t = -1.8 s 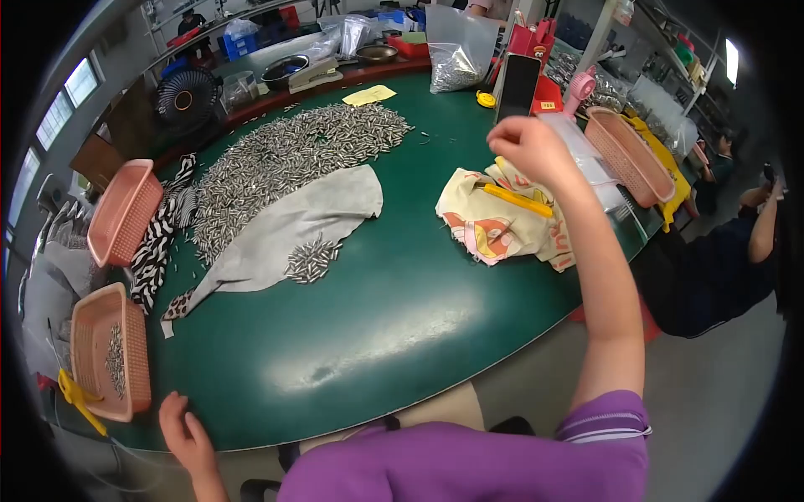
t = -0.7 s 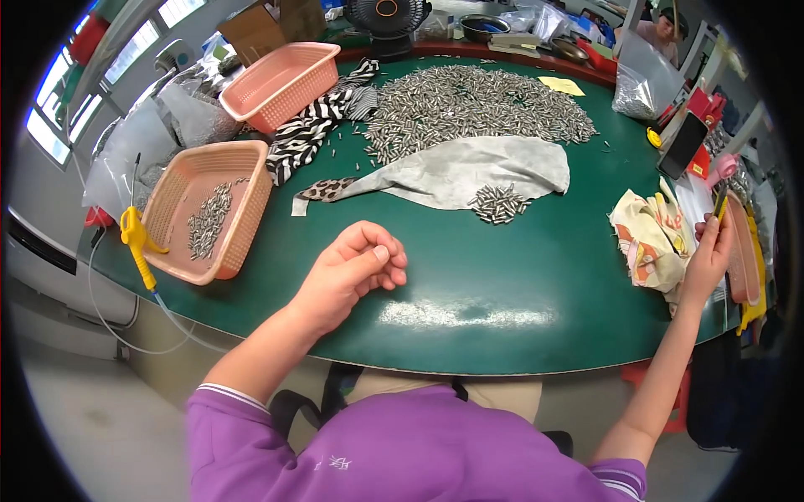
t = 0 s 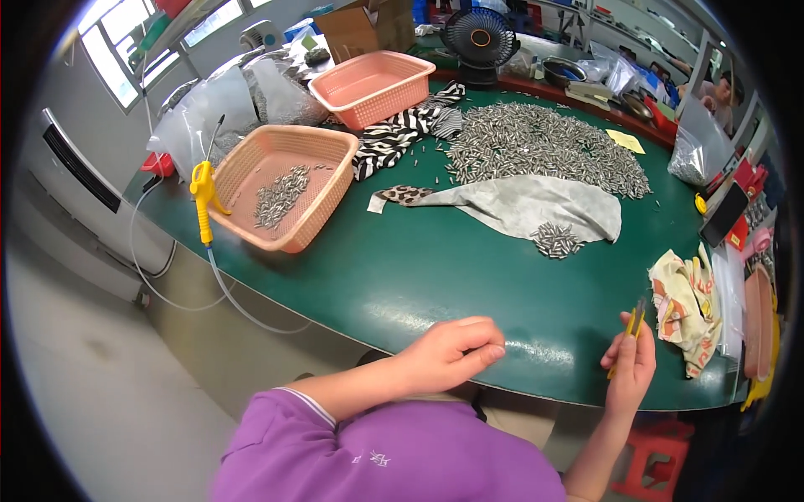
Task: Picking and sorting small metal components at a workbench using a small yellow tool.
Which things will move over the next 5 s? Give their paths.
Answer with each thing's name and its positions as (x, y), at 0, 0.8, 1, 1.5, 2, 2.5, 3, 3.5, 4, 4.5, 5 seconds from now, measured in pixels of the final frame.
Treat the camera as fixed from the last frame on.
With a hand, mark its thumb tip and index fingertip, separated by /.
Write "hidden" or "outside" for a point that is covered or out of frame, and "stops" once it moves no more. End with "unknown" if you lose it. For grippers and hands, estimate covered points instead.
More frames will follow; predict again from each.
yellow utility knife: (628, 334) (629, 313) (627, 312) (630, 319) (615, 325) (609, 328) (606, 337) (607, 334) (606, 336) (631, 324) (570, 218)
small metal pin: hidden hidden hidden hidden hidden hidden hidden hidden hidden (497, 255) (484, 245)
left hand: (500, 358)/(496, 355) (482, 440)/(483, 429) (457, 371)/(452, 346) (442, 356)/(442, 337) (419, 406)/(411, 397) (510, 238)/(503, 232) (517, 234)/(510, 228) (520, 230)/(513, 225) (517, 235)/(516, 229) (496, 255)/(496, 238) (479, 246)/(483, 242)
right hand: (628, 337)/(626, 316) (628, 319)/(622, 302) (627, 319)/(621, 301) (628, 327)/(623, 307) (605, 332)/(608, 315) (597, 334)/(600, 317) (591, 343)/(600, 321) (594, 340)/(601, 318) (591, 342)/(600, 319) (620, 330)/(618, 315) (565, 231)/(557, 202)

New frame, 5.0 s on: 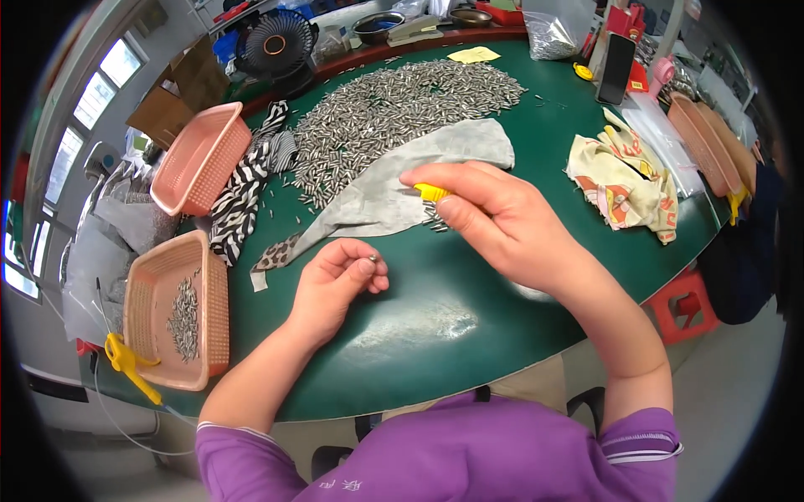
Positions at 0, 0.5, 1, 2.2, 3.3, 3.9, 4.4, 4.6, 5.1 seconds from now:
yellow utility knife: (436, 193) (417, 260) (412, 275) (411, 274) (417, 261) (415, 261) (413, 261) (407, 268) (408, 271)
small metal pin: (374, 259) (381, 269) (388, 275) (390, 276) (387, 271) (393, 277) (382, 266) (381, 265) (387, 271)
left hand: (370, 264)/(372, 257) (373, 273)/(375, 262) (379, 277)/(381, 268) (382, 274)/(383, 270) (378, 274)/(382, 270) (386, 280)/(388, 276) (380, 274)/(374, 262) (380, 274)/(370, 261) (385, 276)/(381, 269)
right hand: (442, 206)/(415, 179) (431, 266)/(400, 245) (425, 283)/(395, 264) (425, 281)/(393, 262) (429, 265)/(399, 246) (427, 254)/(394, 236) (422, 266)/(394, 247) (422, 273)/(391, 254) (421, 278)/(388, 260)

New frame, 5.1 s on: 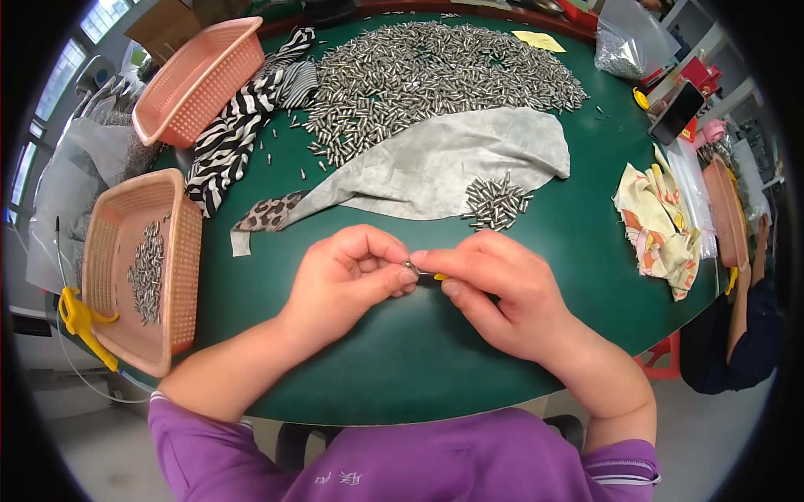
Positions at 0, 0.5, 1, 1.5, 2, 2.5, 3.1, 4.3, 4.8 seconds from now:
yellow utility knife: (441, 276) (490, 242) (444, 281) (445, 281) (441, 283) (445, 283) (450, 272) (481, 263) (474, 305)
right hand: (451, 285)/(422, 260) (471, 266)/(437, 240) (460, 287)/(429, 265) (464, 284)/(434, 261) (458, 286)/(430, 266) (462, 286)/(431, 264) (468, 274)/(438, 253) (457, 286)/(429, 265) (450, 304)/(434, 262)

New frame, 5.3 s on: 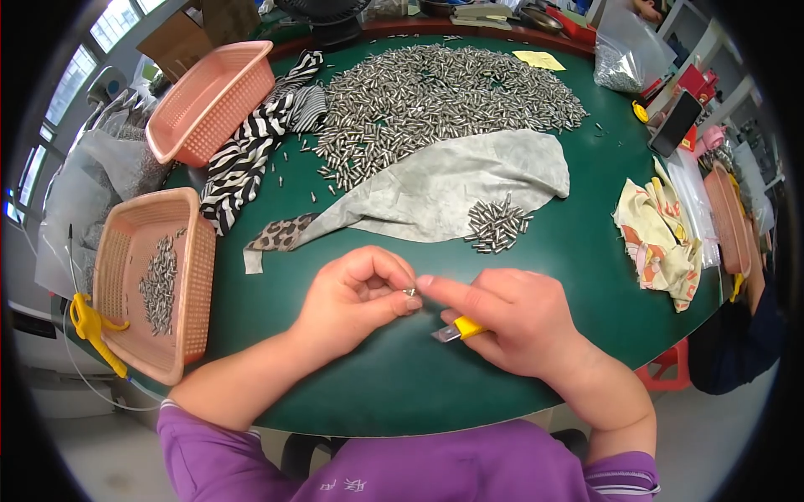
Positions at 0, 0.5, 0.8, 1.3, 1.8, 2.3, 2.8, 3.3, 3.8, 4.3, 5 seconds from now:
yellow utility knife: (467, 328) (458, 293) (440, 305) (435, 285) (437, 305) (444, 301) (435, 301) (434, 302) (486, 262) (518, 237) (579, 179)
left hand: (413, 303)/(404, 289) (410, 303)/(400, 287) (410, 301)/(399, 284) (413, 305)/(402, 291) (412, 304)/(401, 290) (411, 301)/(406, 292) (409, 298)/(411, 292) (408, 298)/(412, 294) (409, 295)/(405, 291) (207, 232)/(203, 231) (334, 254)/(328, 222)
right hand: (454, 313)/(430, 282) (463, 300)/(442, 266) (454, 312)/(431, 290) (460, 297)/(438, 274) (455, 313)/(433, 294) (462, 303)/(436, 284) (458, 308)/(434, 288) (460, 309)/(436, 291) (469, 276)/(464, 237) (491, 238)/(497, 220) (561, 170)/(561, 151)

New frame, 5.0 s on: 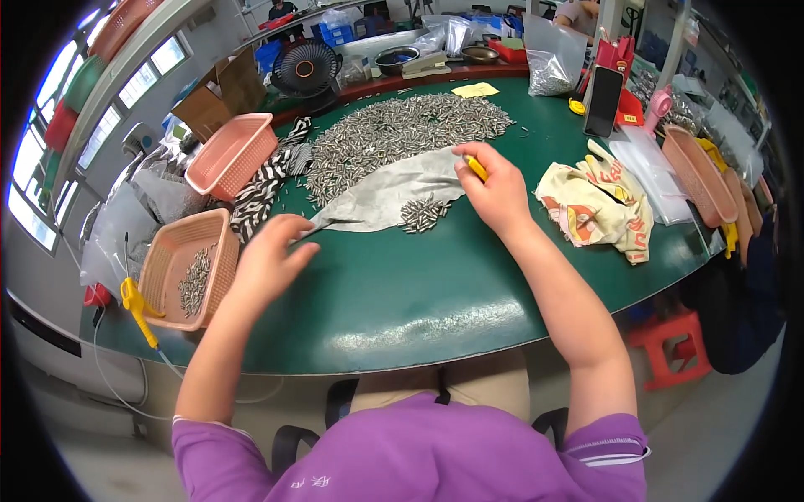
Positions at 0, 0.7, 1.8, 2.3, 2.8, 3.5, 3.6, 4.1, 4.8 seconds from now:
yellow utility knife: (477, 168) (457, 187) (425, 232) (421, 239) (403, 254) (390, 259) (382, 299) hidden hidden
small metal pin: hidden hidden (380, 249) (378, 252) (371, 269) (355, 307) (350, 311) (359, 325) (366, 328)
left hand: (310, 247)/(307, 228) (382, 229)/(377, 224) (383, 256)/(377, 240) (380, 261)/(371, 245) (374, 281)/(369, 261) (357, 314)/(352, 310) (353, 318)/(348, 314) (362, 331)/(356, 325) (367, 331)/(361, 325)
right hand: (458, 165)/(458, 152) (442, 189)/(439, 170) (393, 251)/(396, 243) (396, 254)/(393, 239) (387, 264)/(384, 247) (393, 267)/(371, 248) (396, 304)/(369, 287) (392, 334)/(367, 315) (397, 337)/(375, 321)

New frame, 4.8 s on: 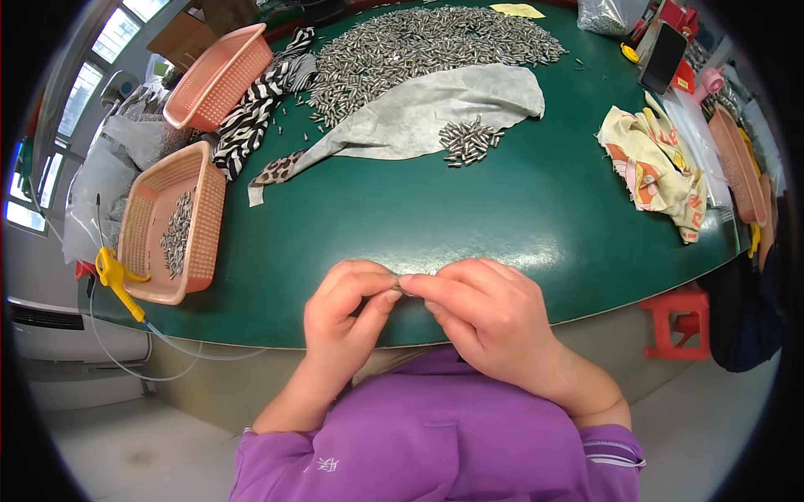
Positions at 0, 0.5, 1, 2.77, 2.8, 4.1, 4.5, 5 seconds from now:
left hand: (397, 290)/(392, 284) (397, 294)/(390, 287) (395, 293)/(391, 288) (395, 289)/(400, 294) (395, 290)/(400, 296) (395, 291)/(398, 290) (394, 292)/(399, 291) (402, 297)/(407, 296)
right hand: (439, 303)/(415, 283) (452, 283)/(430, 253) (432, 307)/(409, 283) (446, 290)/(419, 266) (449, 285)/(423, 260) (441, 303)/(414, 283) (439, 303)/(417, 281) (449, 285)/(423, 263)

